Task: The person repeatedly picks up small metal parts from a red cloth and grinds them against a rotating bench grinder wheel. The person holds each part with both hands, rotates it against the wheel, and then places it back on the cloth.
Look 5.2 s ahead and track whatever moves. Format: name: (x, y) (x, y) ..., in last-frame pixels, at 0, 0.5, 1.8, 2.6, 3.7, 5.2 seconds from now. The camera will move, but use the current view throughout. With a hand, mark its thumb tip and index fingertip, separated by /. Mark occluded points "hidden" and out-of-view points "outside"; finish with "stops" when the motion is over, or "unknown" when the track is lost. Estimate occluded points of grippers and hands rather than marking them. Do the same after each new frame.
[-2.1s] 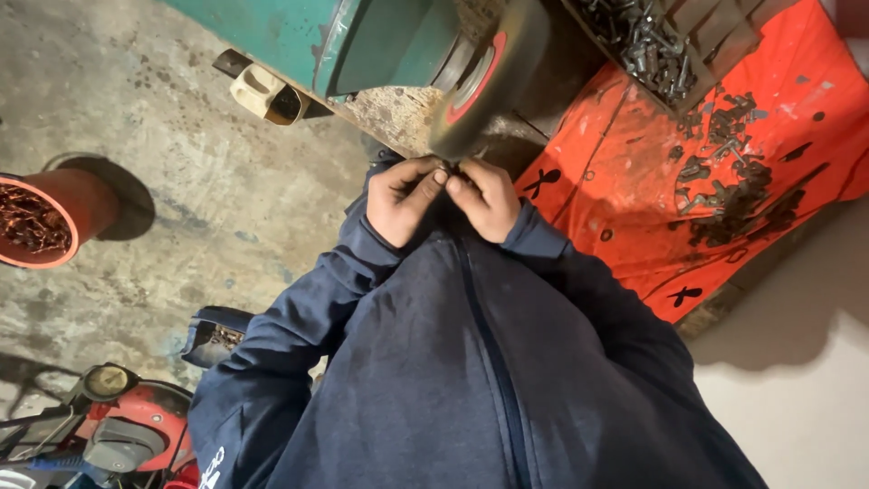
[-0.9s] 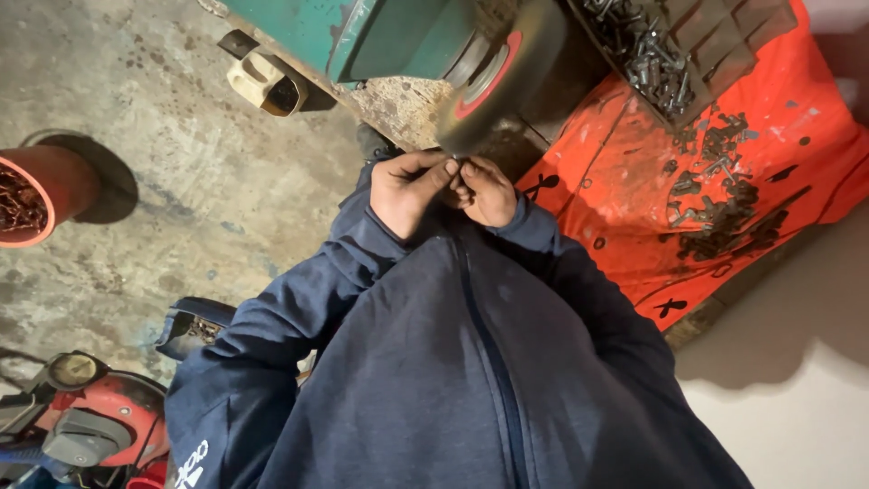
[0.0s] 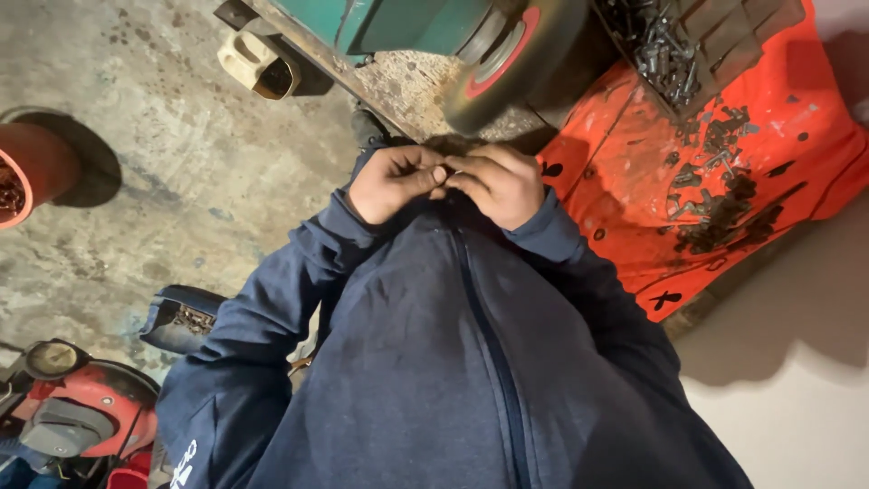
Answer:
small steel bolt: (447, 168) (458, 160) (460, 158) (456, 153) (461, 151) (457, 135)
left hand: (442, 177)/(443, 186) (446, 173)/(450, 149) (452, 161)/(448, 154) (451, 155)/(447, 155) (452, 159)/(460, 163) (456, 141)/(462, 149)
right hand: (451, 180)/(450, 157) (460, 164)/(468, 152) (471, 154)/(469, 148) (472, 147)/(462, 165) (475, 153)/(463, 173) (464, 139)/(452, 155)

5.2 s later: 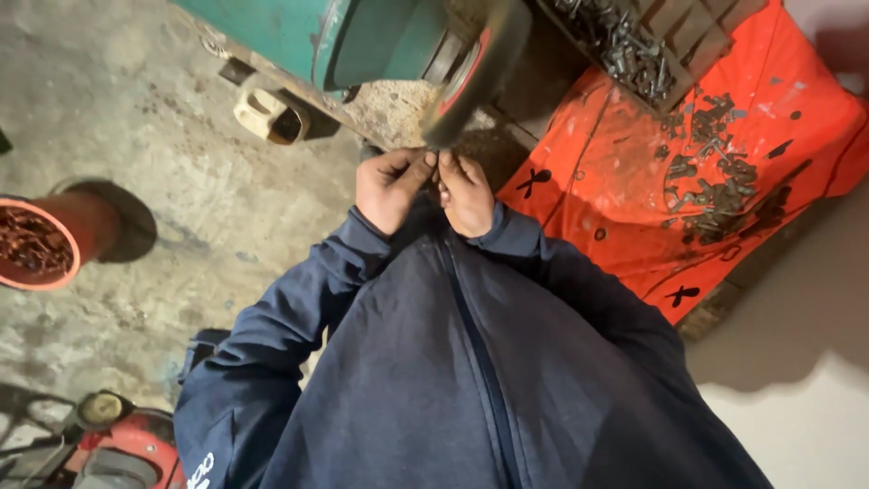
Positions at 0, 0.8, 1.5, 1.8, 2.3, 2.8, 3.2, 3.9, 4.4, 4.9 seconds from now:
small steel bolt: (436, 153) (606, 100) (419, 167) (401, 160) (404, 151) (410, 152) (411, 150) (411, 156) (411, 156) (400, 158)
left hand: (431, 159)/(440, 165) (471, 236)/(466, 236) (413, 182)/(419, 165) (390, 169)/(400, 156) (396, 161)/(395, 154) (401, 158)/(402, 155) (398, 159)/(399, 155) (393, 159)/(394, 156) (395, 161)/(392, 156) (391, 169)/(395, 155)
right hand: (446, 156)/(437, 173) (612, 113)/(614, 107) (428, 175)/(434, 173) (403, 169)/(411, 160) (411, 160)/(416, 154) (419, 151)/(423, 165) (427, 150)/(430, 180) (427, 147)/(445, 174) (428, 148)/(450, 175) (405, 168)/(404, 158)

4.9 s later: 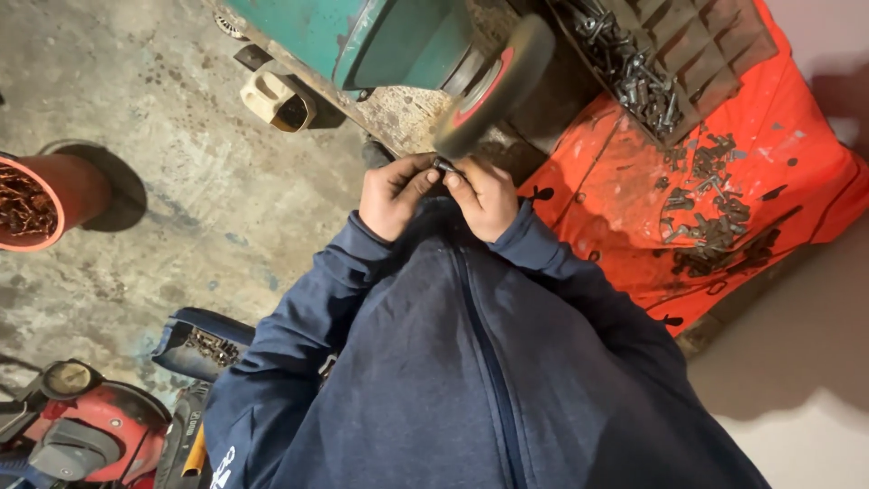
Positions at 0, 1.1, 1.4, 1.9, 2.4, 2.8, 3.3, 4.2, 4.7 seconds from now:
left hand: (433, 174)/(438, 160) (456, 206)/(441, 209) (476, 205)/(469, 206) (505, 162)/(517, 145) (533, 150)/(539, 139) (621, 110)/(632, 104) (568, 149)/(579, 138) (534, 171)/(531, 157) (614, 143)/(630, 128)
right hand: (449, 174)/(447, 164) (645, 110)/(665, 100) (636, 186)/(640, 183) (668, 241)/(671, 236) (665, 242)/(668, 237) (709, 249)/(712, 246) (689, 250)/(692, 246) (684, 245)/(686, 242) (678, 229)/(683, 224)

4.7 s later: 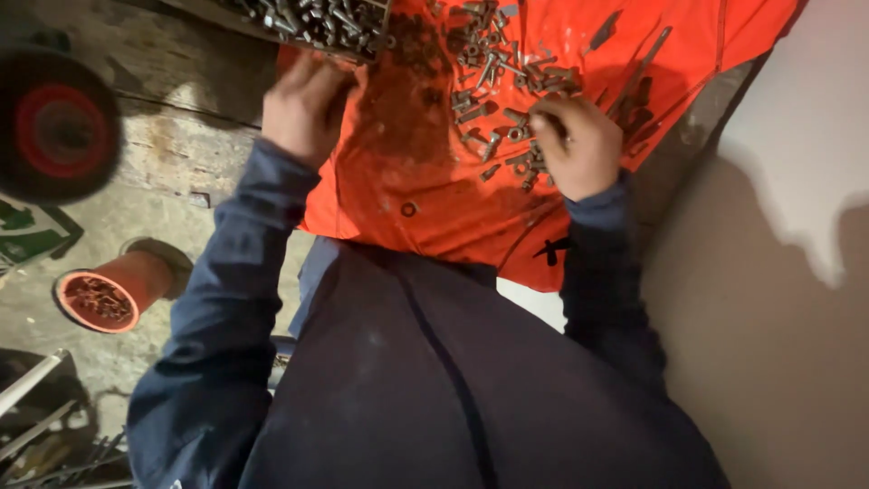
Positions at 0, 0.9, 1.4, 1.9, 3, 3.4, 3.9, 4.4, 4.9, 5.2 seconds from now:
longer hex-head steel bolt: hidden hidden (347, 218) (239, 255) (172, 234) (174, 235) (176, 233) (189, 232) (183, 229) (181, 234)
left hand: (349, 89)/(349, 63) (404, 183)/(404, 172) (334, 231)/(338, 218) (211, 274)/(204, 259) (128, 261)/(105, 249) (132, 258)/(113, 248) (132, 259)/(121, 249) (145, 254)/(145, 254) (121, 258)/(119, 249) (129, 258)/(130, 252)
right hand: (537, 118)/(541, 107) (485, 144)/(487, 131) (364, 217)/(364, 195) (260, 239)/(265, 258) (220, 216)/(232, 237) (220, 213)/(232, 236) (222, 215)/(237, 235) (229, 212)/(244, 233) (238, 211)/(250, 224) (227, 216)/(230, 222)

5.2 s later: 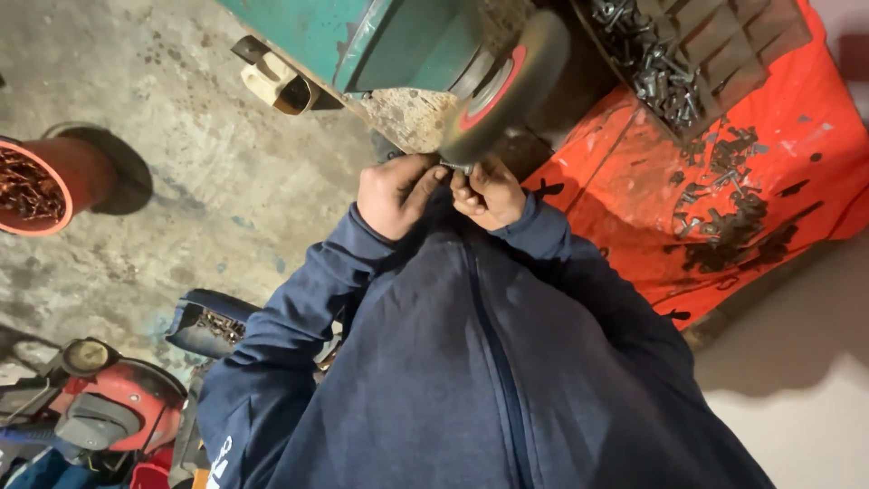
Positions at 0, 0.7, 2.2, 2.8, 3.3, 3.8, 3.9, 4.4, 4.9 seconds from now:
right hand: (479, 166)/(466, 170) (490, 154)/(479, 183) (487, 159)/(476, 179) (470, 166)/(459, 180) (485, 163)/(471, 171) (472, 166)/(467, 171) (473, 165)/(464, 173) (483, 157)/(465, 191) (489, 154)/(475, 180)

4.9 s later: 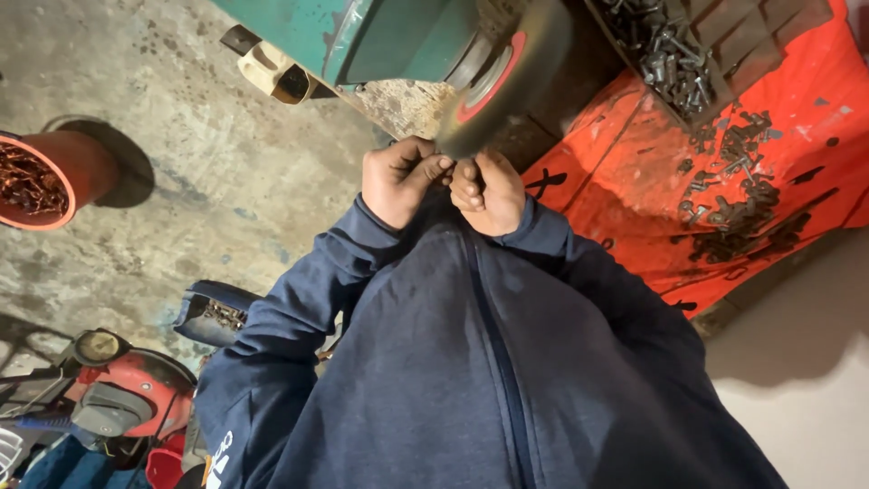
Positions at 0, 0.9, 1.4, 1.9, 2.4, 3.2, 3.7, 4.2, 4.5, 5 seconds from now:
left hand: (445, 157)/(438, 166) (448, 158)/(441, 171) (439, 157)/(441, 161) (452, 163)/(460, 164) (450, 170)/(454, 156) (443, 173)/(442, 174) (448, 175)/(454, 172) (448, 166)/(450, 156) (449, 164)/(449, 159) (445, 161)/(441, 151)
right hand: (487, 147)/(473, 173) (488, 153)/(475, 171) (482, 155)/(477, 170) (468, 171)/(476, 168) (448, 179)/(462, 161) (444, 188)/(462, 167) (465, 164)/(475, 150) (462, 160)/(469, 150) (464, 156)/(473, 148) (459, 154)/(464, 148)

